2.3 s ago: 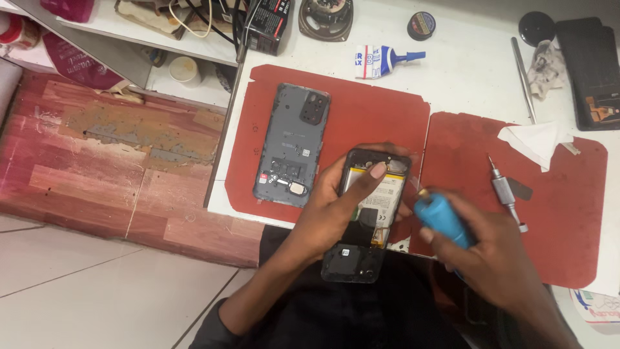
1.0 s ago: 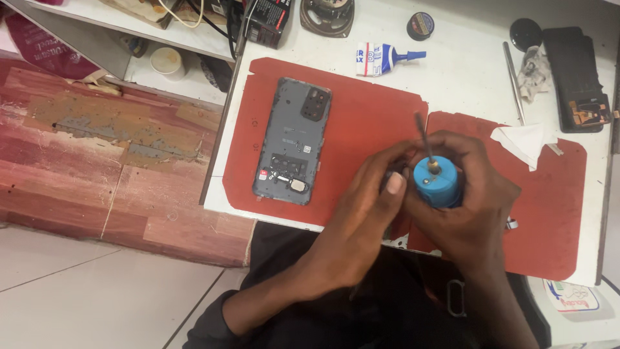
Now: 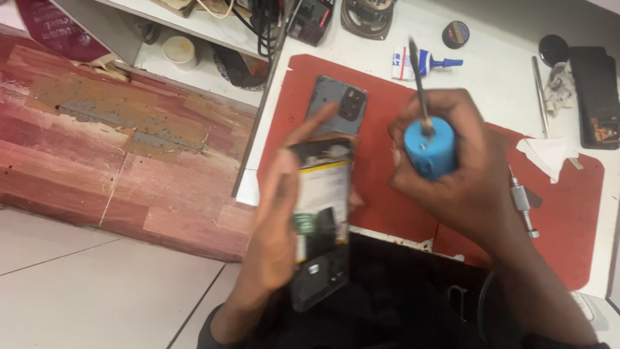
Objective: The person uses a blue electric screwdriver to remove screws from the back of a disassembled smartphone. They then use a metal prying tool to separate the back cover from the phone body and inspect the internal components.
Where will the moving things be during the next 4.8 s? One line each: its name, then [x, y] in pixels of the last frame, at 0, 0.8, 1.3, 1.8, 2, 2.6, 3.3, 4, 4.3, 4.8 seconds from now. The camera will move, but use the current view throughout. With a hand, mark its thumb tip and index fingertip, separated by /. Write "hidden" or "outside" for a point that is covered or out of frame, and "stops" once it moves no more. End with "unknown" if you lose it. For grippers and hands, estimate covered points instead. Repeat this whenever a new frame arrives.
opened black smartphone with exposed battery: [321, 221] [286, 209] [295, 205] [360, 225] [380, 230] [396, 226] [401, 229] stops
blue electric screwdriver: [430, 147] [380, 130] [400, 128] [449, 250] [443, 251] [438, 253] [441, 247] [439, 250] stops
left hand: [282, 159]/[328, 113] [236, 139]/[296, 114] [252, 135]/[307, 118] [369, 183]/[383, 163] [401, 189]/[409, 169] [419, 187]/[423, 169] [426, 190]/[430, 167] [424, 188]/[433, 170] [425, 190]/[432, 169] [423, 182]/[430, 162]
right hand: [393, 157]/[407, 121] [353, 141]/[358, 117] [367, 132]/[375, 108] [433, 262]/[425, 205] [430, 262]/[419, 230] [422, 258]/[410, 231] [425, 258]/[419, 218] [422, 259]/[416, 229] [423, 260]/[414, 230] [428, 257]/[416, 235]

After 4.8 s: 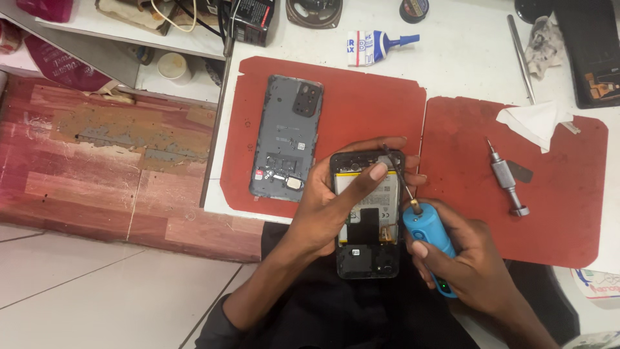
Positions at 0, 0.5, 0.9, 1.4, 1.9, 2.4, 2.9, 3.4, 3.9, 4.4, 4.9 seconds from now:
opened black smartphone with exposed battery: [368, 214] [377, 221] [394, 236] [384, 224] [353, 203] [362, 211] [363, 208] [370, 216] [347, 199] [351, 203] [342, 192]
blue electric screwdriver: [429, 239] [435, 243] [446, 245] [450, 245] [490, 223] [434, 227] [429, 244] [432, 247] [430, 243] [428, 238] [425, 252]
left hand: [381, 167]/[399, 144] [380, 168]/[400, 147] [391, 173]/[420, 147] [402, 185]/[422, 155] [359, 153]/[379, 130] [375, 161]/[400, 140] [368, 150]/[395, 129] [375, 151]/[403, 134] [347, 136]/[375, 113] [359, 143]/[387, 124] [345, 130]/[371, 108]
right hand: [413, 244]/[403, 221] [423, 247]/[410, 216] [436, 252]/[429, 210] [436, 254]/[423, 218] [486, 230]/[469, 194] [416, 234]/[406, 201] [414, 252]/[403, 219] [414, 261]/[406, 226] [414, 260]/[407, 223] [411, 249]/[403, 226] [404, 261]/[390, 234]

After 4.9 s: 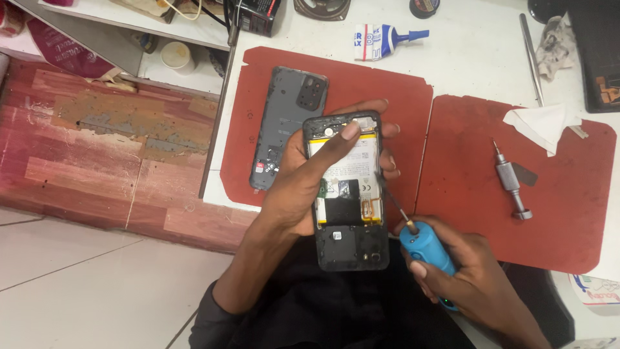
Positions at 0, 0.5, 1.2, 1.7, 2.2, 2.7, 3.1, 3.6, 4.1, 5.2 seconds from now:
opened black smartphone with exposed battery: [347, 190] [356, 202] [362, 210] [350, 178] [337, 174] [334, 185] [324, 189] [324, 198] [323, 203] [331, 205]
blue electric screwdriver: [428, 254] [429, 250] [430, 240] [440, 240] [451, 243] [409, 261] [409, 260] [409, 268] [408, 270] [406, 264]
left hand: [353, 126]/[380, 105] [370, 142]/[397, 123] [374, 150]/[404, 134] [354, 133]/[363, 94] [377, 172]/[371, 121] [380, 177]/[371, 156] [368, 174]/[353, 160] [370, 178]/[357, 171] [368, 183]/[360, 171] [376, 185]/[366, 173]
right hand: [407, 262]/[393, 235] [411, 258]/[400, 230] [414, 248]/[405, 217] [407, 240]/[422, 204] [427, 241]/[435, 211] [389, 264]/[383, 240] [390, 262]/[384, 243] [391, 265]/[382, 247] [391, 265]/[382, 247] [391, 259]/[380, 237]

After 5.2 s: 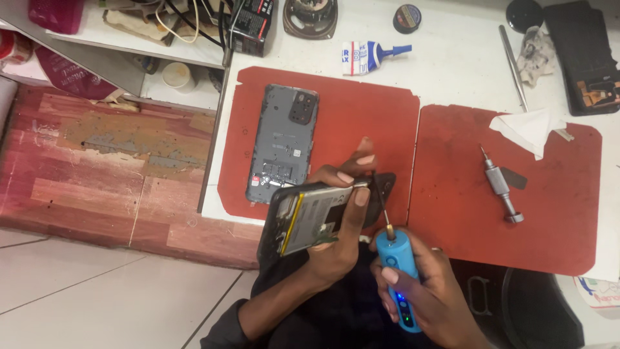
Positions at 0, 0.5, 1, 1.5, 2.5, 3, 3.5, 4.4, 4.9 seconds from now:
opened black smartphone with exposed battery: [322, 216] [319, 214] [315, 212] [312, 208] [291, 210] [326, 179] [328, 174] [327, 192] [327, 193]
blue electric screwdriver: [399, 271] [400, 261] [398, 264] [397, 259] [436, 259] [426, 265] [413, 267] [424, 287] [426, 285]
left hand: [363, 196]/[354, 184] [366, 196]/[363, 183] [351, 192]/[334, 179] [351, 204]/[354, 188] [335, 186]/[300, 178] [350, 164]/[325, 133] [349, 158]/[329, 133] [369, 180]/[347, 165] [366, 181]/[345, 165]
right hand: [384, 267]/[373, 246] [387, 256]/[379, 232] [383, 258]/[374, 237] [381, 257]/[372, 234] [426, 250]/[411, 226] [413, 264]/[400, 221] [400, 261]/[387, 234] [414, 282]/[390, 254] [415, 280]/[395, 255]

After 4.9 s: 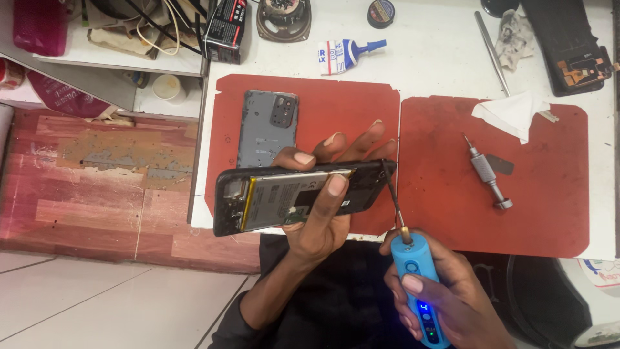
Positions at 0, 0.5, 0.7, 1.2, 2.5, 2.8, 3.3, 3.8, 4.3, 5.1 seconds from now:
opened black smartphone with exposed battery: [301, 197] [297, 182] [302, 188] [302, 189] [277, 156] [285, 159] [282, 162] [282, 163] [279, 163] [286, 170]
blue electric screwdriver: [418, 281] [426, 266] [404, 270] [390, 270] [386, 276] [375, 277] [375, 278] [377, 279] [381, 279] [374, 269]
left hand: [341, 181]/[316, 168] [330, 173]/[303, 146] [342, 183]/[312, 145] [348, 177]/[328, 158] [297, 137]/[284, 113] [300, 141]/[283, 108] [294, 140]/[276, 115] [293, 139]/[273, 116] [286, 139]/[263, 116] [300, 146]/[281, 121]
right hand: [405, 277]/[387, 252] [412, 261]/[397, 233] [389, 272]/[374, 242] [371, 269]/[359, 245] [367, 282]/[356, 253] [358, 284]/[347, 255] [357, 286]/[348, 256] [360, 283]/[352, 257] [362, 280]/[354, 256] [355, 275]/[350, 248]

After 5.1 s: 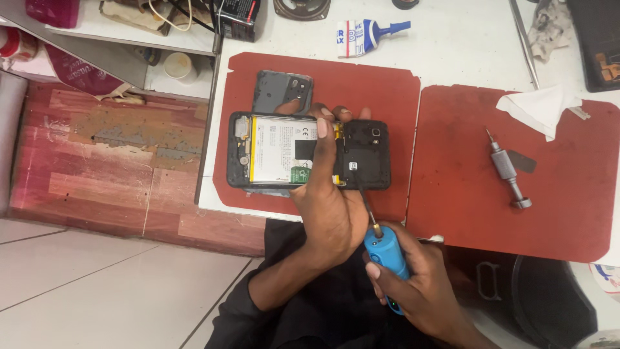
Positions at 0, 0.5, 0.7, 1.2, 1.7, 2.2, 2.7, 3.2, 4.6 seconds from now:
opened black smartphone with exposed battery: [309, 151] [315, 152] [308, 149] [390, 146] [387, 144] [397, 141] stops
blue electric screwdriver: [387, 260] [390, 264] [399, 264] [490, 248] [458, 229] [425, 214] [405, 219] [401, 222] [377, 176]
small metal razor blade: [579, 112] [579, 112] [579, 112] [579, 112] [579, 112] [579, 112] [617, 100] outside [416, 220]
left hand: [324, 128]/[305, 100] [330, 130]/[308, 100] [324, 125]/[301, 97] [424, 140]/[378, 79] [414, 152]/[373, 90] [450, 204]/[446, 141] [429, 211]/[437, 160] [429, 240]/[434, 177] [370, 174]/[404, 162]
right hand: [369, 265]/[364, 237] [372, 265]/[367, 237] [382, 263]/[376, 238] [487, 242]/[478, 198] [472, 223]/[465, 163] [509, 188]/[502, 171] [614, 105]/outside outside [451, 229]/[440, 215]

